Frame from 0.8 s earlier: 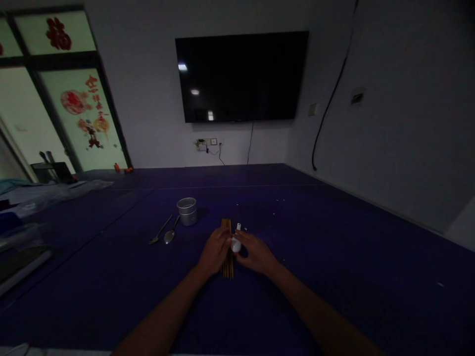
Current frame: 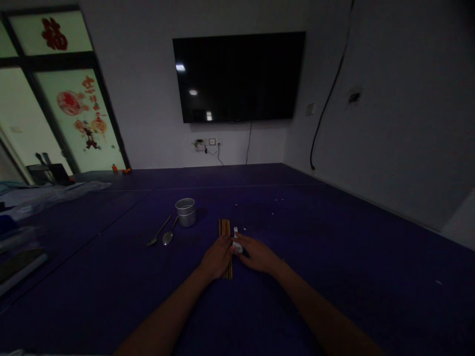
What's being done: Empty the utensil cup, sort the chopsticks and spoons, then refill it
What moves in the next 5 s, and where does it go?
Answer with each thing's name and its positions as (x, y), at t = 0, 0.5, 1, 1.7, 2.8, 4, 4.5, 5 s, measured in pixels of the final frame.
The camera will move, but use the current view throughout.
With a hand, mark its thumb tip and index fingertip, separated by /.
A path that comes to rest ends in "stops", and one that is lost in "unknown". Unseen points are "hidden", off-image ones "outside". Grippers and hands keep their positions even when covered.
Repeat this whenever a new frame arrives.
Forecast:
wide metal spoon: (170, 233) (170, 233) (170, 233) (170, 233) (174, 225) (239, 220) (243, 224) (248, 237)
left hand: (234, 248)/(235, 239) (235, 247)/(236, 238) (234, 246)/(235, 238) (233, 246)/(235, 238) (174, 232)/(169, 232) (227, 240)/(228, 228) (235, 245)/(232, 229) (221, 242)/(223, 239)
right hand: (238, 255)/(230, 240) (236, 254)/(230, 239) (236, 254)/(230, 239) (236, 254)/(230, 238) (244, 244)/(235, 242) (233, 241)/(229, 243) (240, 231)/(237, 237) (250, 237)/(249, 247)

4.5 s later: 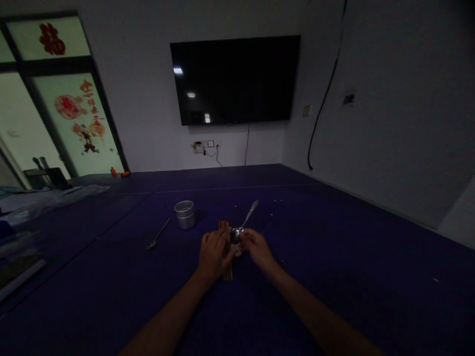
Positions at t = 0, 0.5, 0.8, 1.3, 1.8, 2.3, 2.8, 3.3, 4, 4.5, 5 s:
wide metal spoon: (242, 225) (248, 238) (247, 241) stops
long slender metal spoon: (158, 235) (158, 235) (158, 235) (158, 235) (158, 235) (158, 235) (158, 235) (162, 229) (158, 220) (244, 225) (251, 233)
left hand: (235, 247)/(231, 230) (221, 244)/(222, 241) (222, 244)/(224, 243) (222, 244)/(225, 244) (222, 244)/(224, 244) (222, 243)/(225, 244) (168, 231)/(163, 228) (157, 239)/(155, 240) (154, 233)/(154, 231) (229, 241)/(233, 236) (237, 249)/(242, 244)
right hand: (240, 233)/(237, 238) (250, 239)/(249, 249) (249, 241)/(248, 250) (249, 241)/(244, 244) (249, 241)/(245, 247) (249, 241)/(244, 245) (250, 234)/(248, 240) (248, 235)/(249, 243) (247, 235)/(248, 243) (245, 234)/(242, 243) unknown

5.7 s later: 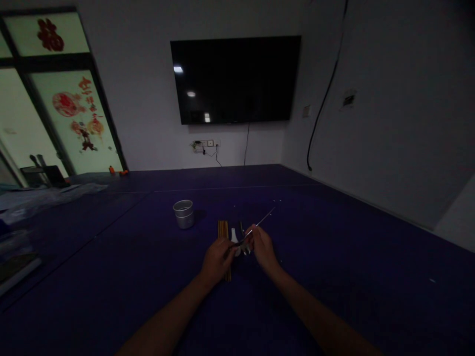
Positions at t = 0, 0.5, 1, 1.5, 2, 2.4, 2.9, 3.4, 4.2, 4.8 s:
long slender metal spoon: (254, 229) (245, 221) (256, 219) (254, 237) (254, 238) (252, 237) (253, 238) (251, 238) (251, 239) (252, 245)
left hand: (237, 249)/(237, 249) (233, 247)/(233, 253) (228, 242)/(226, 246) (223, 238)/(223, 245) (223, 238)/(223, 245) (223, 238)/(224, 244) (223, 238)/(224, 245) (224, 238)/(224, 246) (221, 239)/(222, 243) (217, 244)/(224, 236)
right hand: (255, 225)/(245, 236) (233, 237)/(228, 236) (250, 227)/(249, 235) (250, 240)/(258, 251) (250, 241)/(256, 252) (251, 242)/(254, 251) (253, 242)/(254, 247) (252, 242)/(253, 247) (251, 240)/(253, 246) (250, 235)/(249, 238)

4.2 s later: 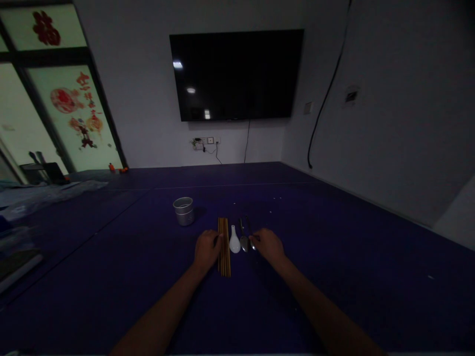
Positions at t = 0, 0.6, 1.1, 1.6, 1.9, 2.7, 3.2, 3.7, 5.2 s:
metal utensil cup: (184, 211) (184, 211) (184, 211) (184, 211) (184, 211) (183, 208) (187, 213) (245, 224) (268, 219)
left hand: (221, 236)/(222, 240) (218, 241)/(224, 233) (218, 241)/(225, 234) (219, 241)/(226, 234) (219, 241)/(226, 234) (190, 222)/(189, 206) (192, 221)/(194, 219) (236, 242)/(241, 235) (217, 234)/(214, 241)
right hand: (251, 237)/(253, 243) (250, 232)/(249, 235) (237, 245)/(231, 245) (236, 256)/(223, 252) (236, 257)/(223, 253) (235, 252)/(223, 247) (235, 248)/(224, 236) (241, 233)/(253, 210) (260, 234)/(253, 240)

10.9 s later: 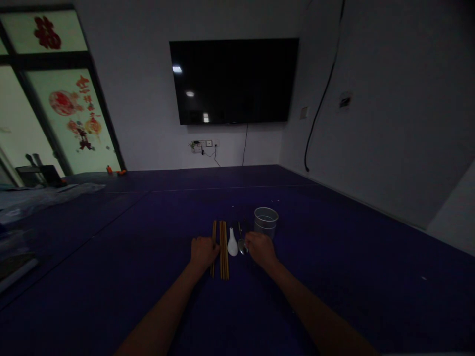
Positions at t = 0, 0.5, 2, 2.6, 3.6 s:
small bunch of wooden chopsticks: (213, 247) (225, 230) (281, 210) stops
left hand: (216, 245)/(212, 250) (225, 237)/(222, 241) (215, 232)/(215, 237) (216, 234)/(216, 239) (220, 245)/(217, 251)
right hand: (250, 241)/(246, 247) (241, 236)/(233, 234) (274, 210)/(273, 218) (287, 211)/(294, 205) (239, 241)/(239, 244)

